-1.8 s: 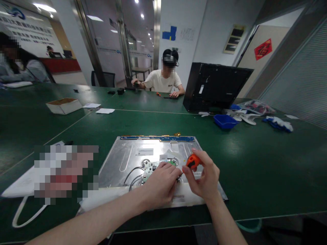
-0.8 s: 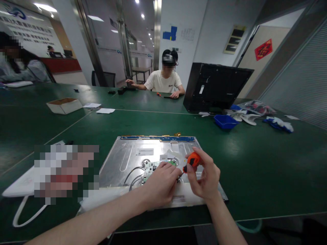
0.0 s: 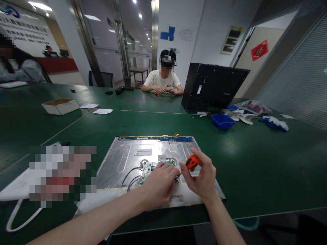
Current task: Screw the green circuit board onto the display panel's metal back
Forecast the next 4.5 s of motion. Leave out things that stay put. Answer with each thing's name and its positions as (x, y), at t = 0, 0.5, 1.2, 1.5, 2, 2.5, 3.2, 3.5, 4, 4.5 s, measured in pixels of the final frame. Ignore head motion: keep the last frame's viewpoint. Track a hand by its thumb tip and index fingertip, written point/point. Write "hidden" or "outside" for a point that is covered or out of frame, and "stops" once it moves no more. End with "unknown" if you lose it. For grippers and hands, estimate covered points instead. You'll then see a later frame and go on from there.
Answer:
right hand: (183, 164)/(190, 149) (184, 165)/(189, 151) (183, 165)/(189, 152) (187, 170)/(189, 155) (184, 168)/(189, 154) (182, 165)/(190, 154) (182, 165)/(189, 153) (187, 167)/(188, 150) (183, 167)/(188, 153) (182, 166)/(188, 155)

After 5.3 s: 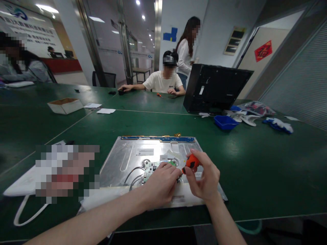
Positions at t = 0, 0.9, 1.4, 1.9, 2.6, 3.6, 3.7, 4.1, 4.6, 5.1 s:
right hand: (187, 168)/(190, 152) (188, 167)/(190, 152) (185, 163)/(189, 152) (184, 165)/(189, 154) (186, 165)/(196, 156) (191, 164)/(193, 152) (193, 164)/(192, 151) (188, 163)/(196, 153) (187, 165)/(194, 154) (188, 165)/(197, 153)

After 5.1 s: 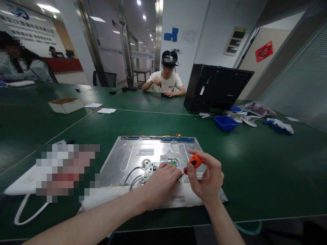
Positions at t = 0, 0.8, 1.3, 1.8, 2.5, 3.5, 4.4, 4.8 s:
right hand: (188, 166)/(197, 154) (186, 166)/(198, 155) (190, 166)/(194, 153) (191, 165)/(193, 152) (192, 164)/(192, 149) stops

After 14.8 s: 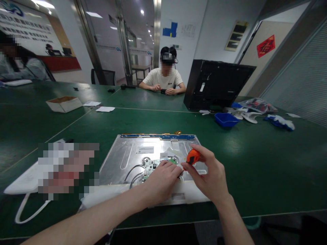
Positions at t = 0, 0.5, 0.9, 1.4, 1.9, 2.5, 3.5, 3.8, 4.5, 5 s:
orange and black screwdriver: (191, 159) (197, 159) (194, 160) (190, 160) (189, 159) (189, 159) (195, 159) (197, 159) (195, 161) (191, 177)
left hand: (174, 182)/(181, 177) (174, 179)/(179, 179) (174, 181)/(182, 176) (174, 181)/(181, 176) (174, 181)/(180, 176) (175, 181)/(182, 175) (174, 182)/(179, 180) (176, 184)/(181, 179) (156, 162)/(159, 153) (114, 188)/(117, 167)
right hand: (186, 163)/(191, 146) (191, 163)/(199, 145) (189, 164)/(194, 146) (186, 163)/(189, 147) (187, 165)/(188, 146) (187, 164)/(187, 145) (190, 163)/(196, 145) (192, 164)/(198, 145) (195, 161)/(191, 150) (196, 180)/(189, 168)

